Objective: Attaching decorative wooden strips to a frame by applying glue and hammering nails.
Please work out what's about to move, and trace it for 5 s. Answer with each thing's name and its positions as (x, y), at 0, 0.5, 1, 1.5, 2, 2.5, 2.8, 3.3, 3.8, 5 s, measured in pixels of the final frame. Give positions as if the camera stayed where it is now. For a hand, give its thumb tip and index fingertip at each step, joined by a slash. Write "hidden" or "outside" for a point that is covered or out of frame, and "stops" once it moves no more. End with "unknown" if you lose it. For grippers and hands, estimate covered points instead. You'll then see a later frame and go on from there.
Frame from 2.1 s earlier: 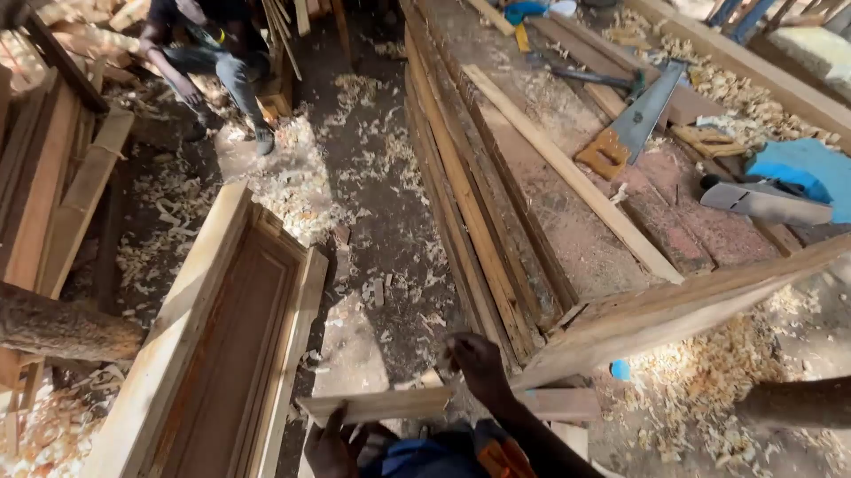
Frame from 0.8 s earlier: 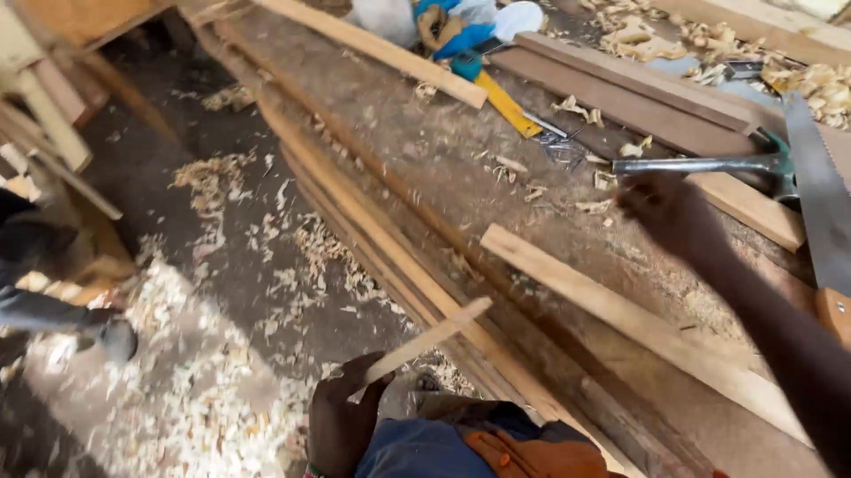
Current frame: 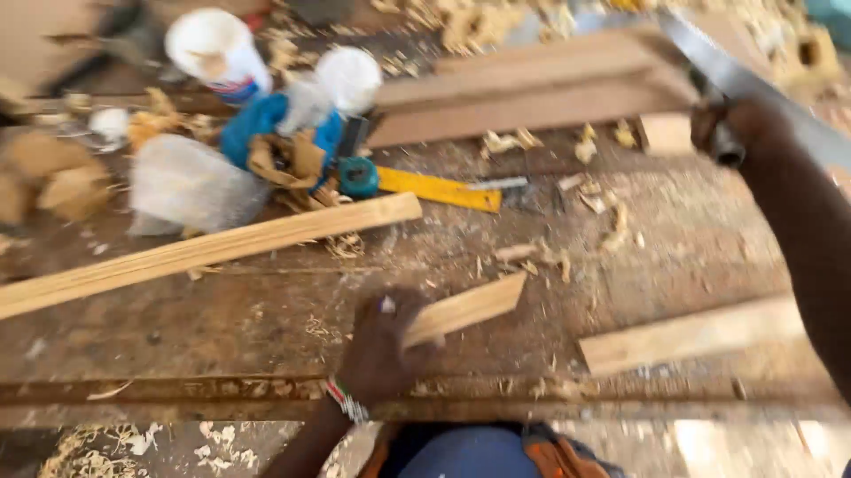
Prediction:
short mitred wooden strip: (459, 312) (434, 315) stops
green claw hammer: (718, 119) (809, 380) (823, 346) (736, 317) (682, 328) (651, 325) (633, 313) (607, 304) (557, 293) (578, 313)
small steel nail: hidden hidden hidden hidden (527, 157) (536, 153) (525, 169) (522, 266) (526, 311) (513, 319)
left hand: (439, 344)/(429, 303) (518, 195)/(512, 165) (518, 170)/(501, 179) (512, 196)/(510, 195) (535, 170)/(525, 179) (542, 160)/(536, 158) (536, 175)/(524, 178) (524, 267)/(525, 266) (536, 318)/(537, 309) (503, 325)/(517, 317)
right hand: (708, 77)/(706, 76) (743, 413)/(740, 400) (780, 380)/(785, 359) (722, 352)/(719, 339) (669, 365)/(668, 366) (641, 365)/(641, 368) (629, 358)/(625, 331) (581, 338)/(595, 349) (534, 333)/(553, 340) (569, 359)/(582, 360)

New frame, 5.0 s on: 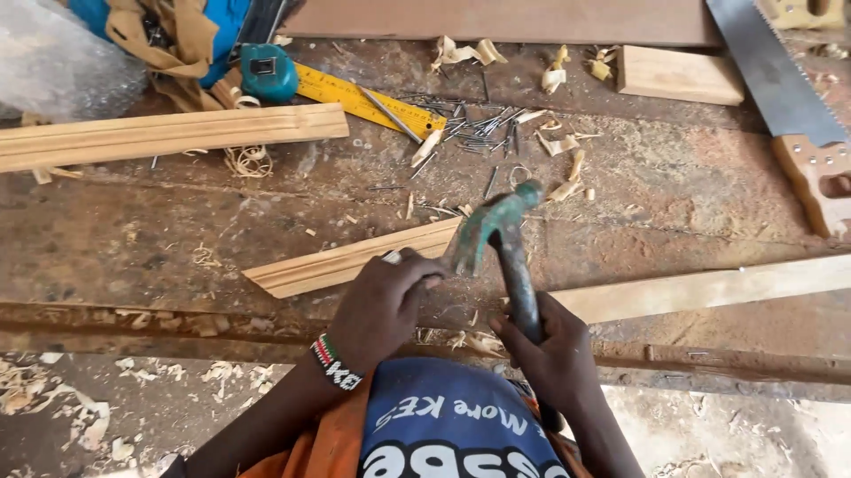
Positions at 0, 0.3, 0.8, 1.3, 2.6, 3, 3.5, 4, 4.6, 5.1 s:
green claw hammer: (516, 272) (557, 288) (527, 272) (588, 242) (495, 287) (517, 277) (570, 274) (616, 299) (616, 297) (573, 272)
long plain pale plank: (698, 289) (697, 291) (673, 286) (648, 280) stops
small steel nail: (440, 275) (410, 263) (411, 238) (414, 233) (434, 244) (430, 229) hidden hidden hidden hidden
left hand: (428, 280)/(445, 273) (404, 264)/(412, 259) (410, 240)/(411, 236) (396, 247)/(411, 235) (416, 254)/(433, 238) (394, 245)/(429, 226) (372, 231)/(386, 204) (449, 206)/(450, 203) (532, 219)/(513, 217) (404, 193)/(409, 167)
right hand: (495, 322)/(509, 324) (551, 340)/(576, 347) (551, 313)/(554, 295) (561, 288)/(579, 287) (521, 371)/(526, 315) (543, 365)/(551, 313) (569, 383)/(589, 331) (594, 370)/(621, 333) (594, 372)/(620, 335) (568, 344)/(587, 306)

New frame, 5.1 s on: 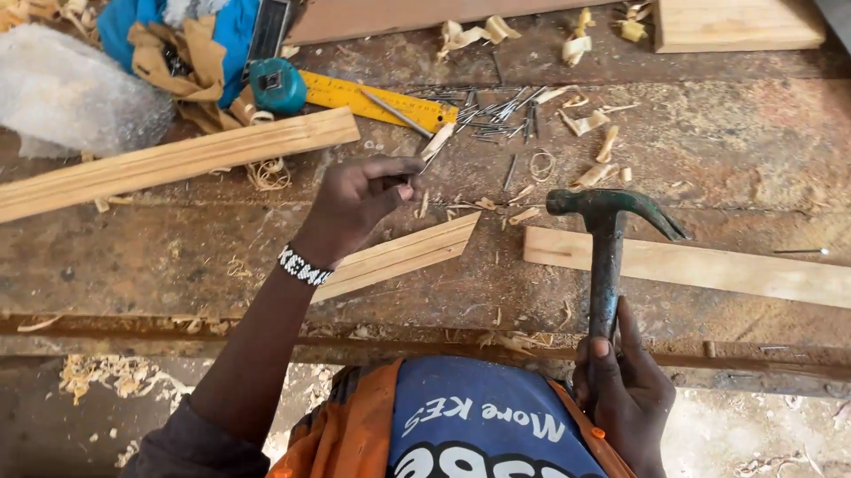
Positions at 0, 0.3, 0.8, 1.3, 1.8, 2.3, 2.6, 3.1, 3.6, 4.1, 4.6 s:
green claw hammer: (605, 266) (577, 257) (542, 266) (520, 246) (499, 242) (520, 233) (577, 196) (585, 249) (590, 293) (595, 280) (563, 257)
small steel nail: (414, 179) (404, 206) (430, 221) (437, 218) (432, 226) (434, 231) (434, 231) hidden hidden hidden hidden
small steel nail: hidden hidden hidden hidden hidden hidden hidden hidden hidden (480, 98) (280, 284)
left hand: (413, 195)/(418, 167) (403, 207)/(412, 197) (429, 225)/(439, 227) (426, 223)/(439, 214) (426, 229)/(441, 221) (387, 219)/(392, 193) (386, 227)/(392, 196) (399, 217)/(397, 199) (491, 122)/(508, 109) (477, 98)/(482, 82) (281, 286)/(277, 274)
right hand: (600, 345)/(624, 301) (577, 338)/(604, 291) (556, 346)/(574, 293) (554, 329)/(559, 272) (549, 324)/(540, 263) (566, 322)/(561, 259) (613, 310)/(630, 246) (601, 336)/(613, 285) (599, 374)/(618, 329) (603, 361)/(622, 316) (569, 333)/(587, 279)

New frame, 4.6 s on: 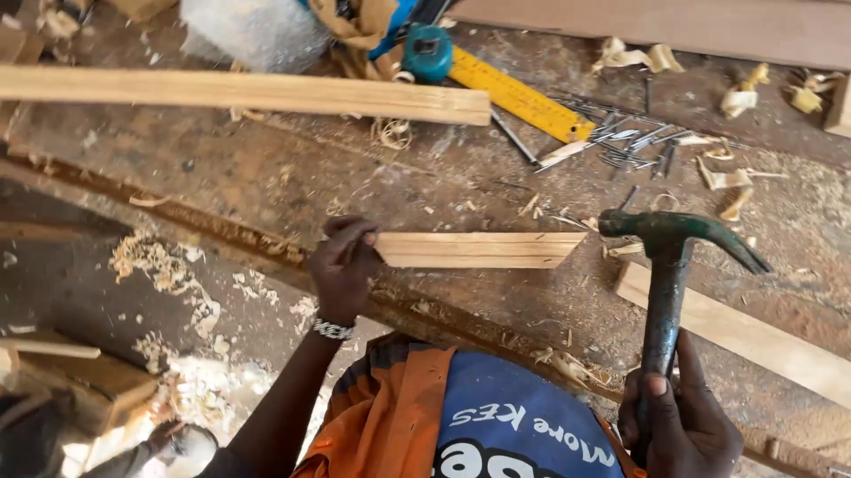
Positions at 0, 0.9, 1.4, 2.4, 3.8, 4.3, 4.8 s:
short mitred wooden strip: (472, 250) (472, 250) (472, 250) (472, 247) (480, 243) (505, 241) (505, 241)
green claw hammer: (665, 299) (551, 280) (489, 280) (577, 289) (594, 277) (768, 353) (771, 346)
small steel nail: (374, 235) (430, 240) (426, 244) hidden hidden hidden hidden
left hand: (374, 237)/(374, 225) (425, 240)/(434, 239) (424, 244)/(428, 245) (436, 260)/(417, 222) (575, 356)/(604, 279) (618, 150)/(594, 154) (614, 163)/(617, 159)
right hand: (651, 374)/(681, 329) (571, 365)/(590, 309) (531, 363)/(528, 309) (538, 355)/(554, 366) (572, 339)/(577, 355) (682, 384)/(673, 376) (700, 373)/(686, 384)

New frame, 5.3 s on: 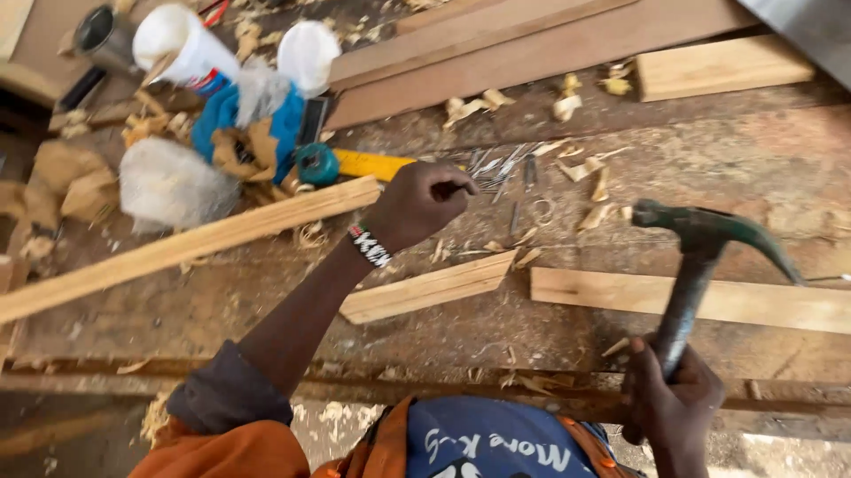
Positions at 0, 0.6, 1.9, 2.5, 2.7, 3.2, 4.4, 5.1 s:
green claw hammer: (689, 292) (523, 267) (398, 288) (394, 296) (398, 274) (484, 250) (679, 221) (667, 219)
small steel nail: (472, 189) (347, 287) (360, 286) (353, 295) (353, 295) (353, 295) hidden hidden
left hand: (466, 196)/(475, 198) (342, 285)/(355, 279) (353, 294)/(363, 285) (376, 326)/(324, 268) (376, 326)/(320, 270) (380, 335)/(342, 274) (496, 155)/(484, 167) (487, 153)/(478, 158)
right hand: (638, 341)/(638, 360) (520, 340)/(528, 361) (439, 346)/(434, 294) (439, 355)/(425, 304) (434, 350)/(439, 287) (511, 320)/(521, 273) (661, 286)/(668, 259) (653, 285)/(667, 249)

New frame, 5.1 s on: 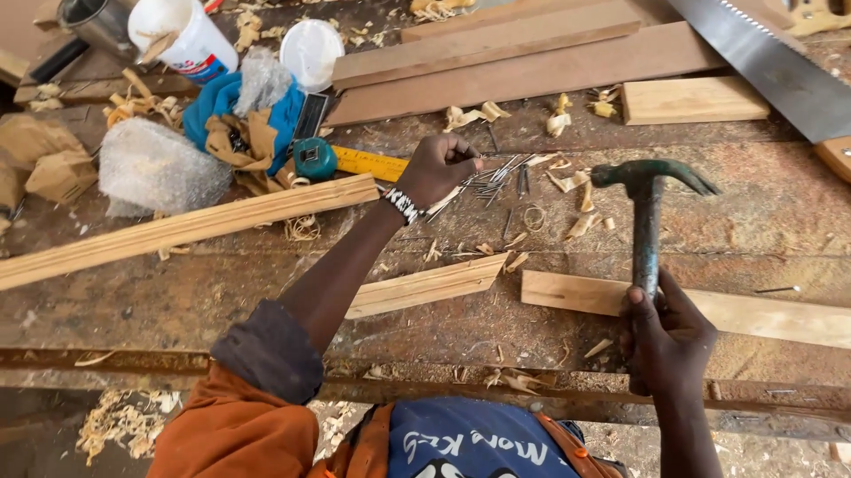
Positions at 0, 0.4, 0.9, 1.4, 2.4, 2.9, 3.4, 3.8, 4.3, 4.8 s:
green claw hammer: (646, 232) (639, 237) (563, 262) (491, 316) (477, 311) (493, 311) (597, 326) (607, 329) (592, 316) (579, 319)
small steel nail: (477, 161) (400, 280) (414, 291) (419, 292) hidden hidden hidden hidden hidden hidden
left hand: (484, 163)/(474, 167) (403, 281)/(407, 278) (404, 290)/(417, 289) (409, 294)/(418, 291) (400, 316)/(404, 254) (413, 318)/(401, 250) (469, 189)/(465, 203) (495, 173)/(489, 168) (495, 167)/(476, 178) (489, 177)/(491, 176)
right hand: (633, 291)/(645, 260) (625, 289)/(634, 262) (557, 335)/(566, 288) (517, 391)/(524, 336) (513, 380)/(510, 330) (522, 383)/(525, 335) (591, 404)/(617, 361) (604, 408)/(629, 367) (596, 390)/(616, 350) (585, 390)/(603, 346)

